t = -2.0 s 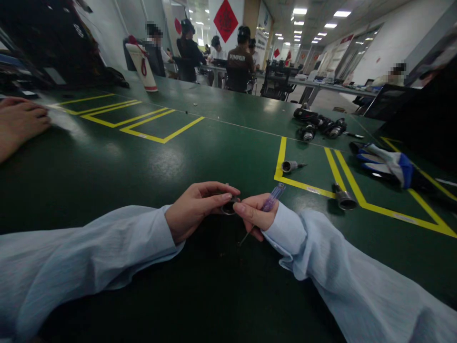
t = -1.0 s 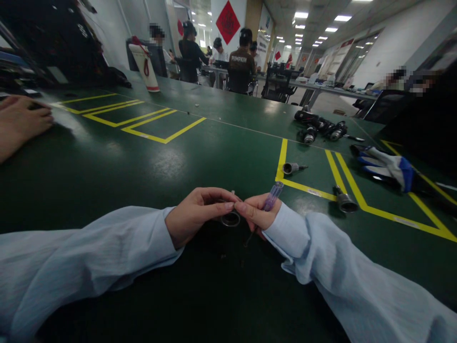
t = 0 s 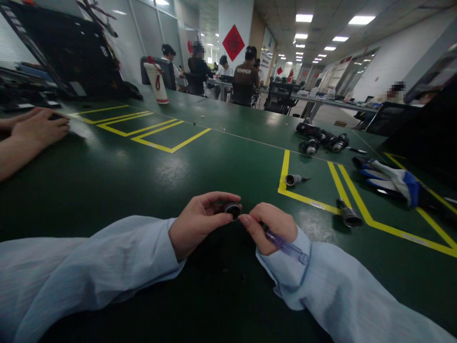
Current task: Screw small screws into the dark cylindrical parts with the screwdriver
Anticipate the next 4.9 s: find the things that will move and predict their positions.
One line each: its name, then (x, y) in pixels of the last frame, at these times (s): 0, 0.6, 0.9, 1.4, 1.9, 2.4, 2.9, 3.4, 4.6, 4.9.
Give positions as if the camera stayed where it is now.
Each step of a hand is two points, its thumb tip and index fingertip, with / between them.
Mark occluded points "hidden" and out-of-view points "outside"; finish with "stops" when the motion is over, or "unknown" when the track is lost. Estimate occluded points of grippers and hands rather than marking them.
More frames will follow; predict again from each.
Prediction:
purple-handled screwdriver: (275, 240) (274, 233) (275, 230) (273, 233) (273, 235) (271, 236) (265, 240) (275, 216) (270, 235) (265, 231)
right hand: (242, 218)/(248, 232) (240, 214)/(246, 230) (243, 215)/(247, 226) (243, 217)/(242, 228) (242, 219)/(240, 230) (241, 219)/(239, 230) (240, 220)/(237, 230) (243, 211)/(260, 241) (234, 224)/(252, 253) (228, 227)/(248, 252)

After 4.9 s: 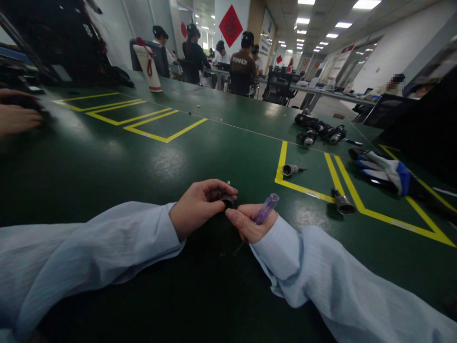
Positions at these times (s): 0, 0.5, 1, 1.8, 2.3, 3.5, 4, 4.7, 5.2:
purple-handled screwdriver: (261, 215) (280, 202) (264, 230) (257, 242) (274, 213) (265, 222) (262, 233) (270, 232) (266, 232)
left hand: (233, 206)/(237, 194) (231, 201)/(235, 182) (234, 198)/(234, 186) (232, 199)/(235, 189) (233, 200)/(235, 190) (235, 203)/(236, 190) (233, 204)/(236, 190) (234, 201)/(234, 184) (233, 201)/(238, 190)
right hand: (225, 212)/(245, 235) (254, 189)/(258, 202) (241, 210)/(239, 216) (238, 218)/(236, 222) (243, 204)/(246, 225) (231, 215)/(243, 244) (227, 221)/(241, 251) (246, 208)/(243, 220) (241, 210)/(239, 218)

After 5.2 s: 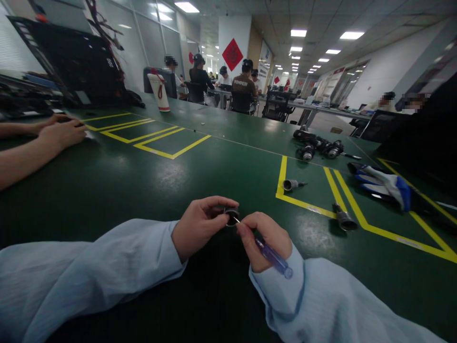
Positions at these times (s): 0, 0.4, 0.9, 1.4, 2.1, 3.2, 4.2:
purple-handled screwdriver: (266, 251) (264, 258) (281, 199) (272, 181) stops
dark cylindrical part with shaft: (231, 217) (227, 219) (238, 188) (246, 169) (250, 175) stops
left hand: (233, 218)/(239, 206) (227, 217)/(240, 209) (240, 186)/(244, 179) (251, 179)/(250, 163) (257, 185)/(254, 171) stops
right hand: (241, 227)/(240, 236) (239, 230)/(237, 240) (260, 184)/(258, 195) (268, 175)/(262, 176) (266, 178)/(268, 182) stops

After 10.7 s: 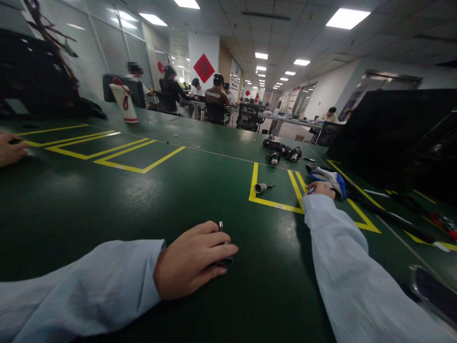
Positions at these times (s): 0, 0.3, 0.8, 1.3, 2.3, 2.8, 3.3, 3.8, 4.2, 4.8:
purple-handled screwdriver: (311, 190) (278, 189) (246, 209) (242, 209) (292, 188) (285, 192) (283, 193) (266, 203) (249, 216) (250, 214)
dark cylindrical part with shaft: (224, 255) (222, 243) (219, 239) (214, 226) hidden hidden hidden (256, 166) stops
dark cylindrical part with shaft: (261, 188) (261, 188) (261, 188) (261, 188) (259, 191) (220, 240) (213, 218) (207, 239) (203, 245) (212, 232)
left hand: (222, 268)/(239, 255) (217, 256)/(238, 249) (218, 251)/(239, 244) (217, 223)/(222, 215) (262, 196)/(264, 188) (227, 243)/(224, 235) (229, 235)/(225, 239) (216, 236)/(219, 235) (210, 245)/(217, 238) (211, 241)/(222, 218)
right hand: (307, 192)/(309, 186) (268, 186)/(268, 181) (232, 207)/(233, 207) (227, 207)/(229, 208) (282, 191)/(286, 187) (279, 194)/(280, 190) (277, 193)/(277, 187) (257, 188)/(260, 211) (236, 203)/(242, 228) (235, 200)/(240, 222)

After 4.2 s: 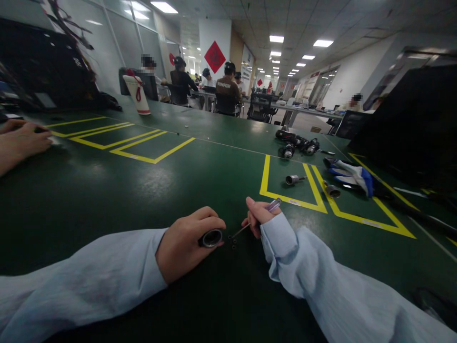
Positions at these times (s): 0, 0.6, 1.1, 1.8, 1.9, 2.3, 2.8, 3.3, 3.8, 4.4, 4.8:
purple-handled screwdriver: (263, 212) (263, 209) (271, 215) (262, 215) (264, 210) (270, 217) (256, 265) (249, 280) (247, 287) (266, 213) (265, 214)
dark cylindrical part with shaft: (211, 238) (220, 225) (218, 218) (216, 219) (217, 218) (216, 215) (216, 221) stops
left hand: (219, 240)/(226, 232) (219, 237)/(232, 212) (221, 226)/(224, 205) (221, 229)/(224, 206) (221, 228)/(224, 206) (222, 224)/(222, 202) (223, 225)/(223, 210) (223, 226)/(227, 214) (222, 226)/(227, 216) (221, 229)/(226, 213) (220, 232)/(227, 213)
right hand: (248, 196)/(254, 224) (247, 193)/(251, 217) (259, 194)/(258, 224) (238, 203)/(247, 229) (238, 202)/(249, 227) (258, 199)/(253, 226) (229, 247)/(233, 259) (220, 256)/(231, 267) (217, 257)/(228, 270) (249, 197)/(259, 226) (238, 201)/(252, 229)

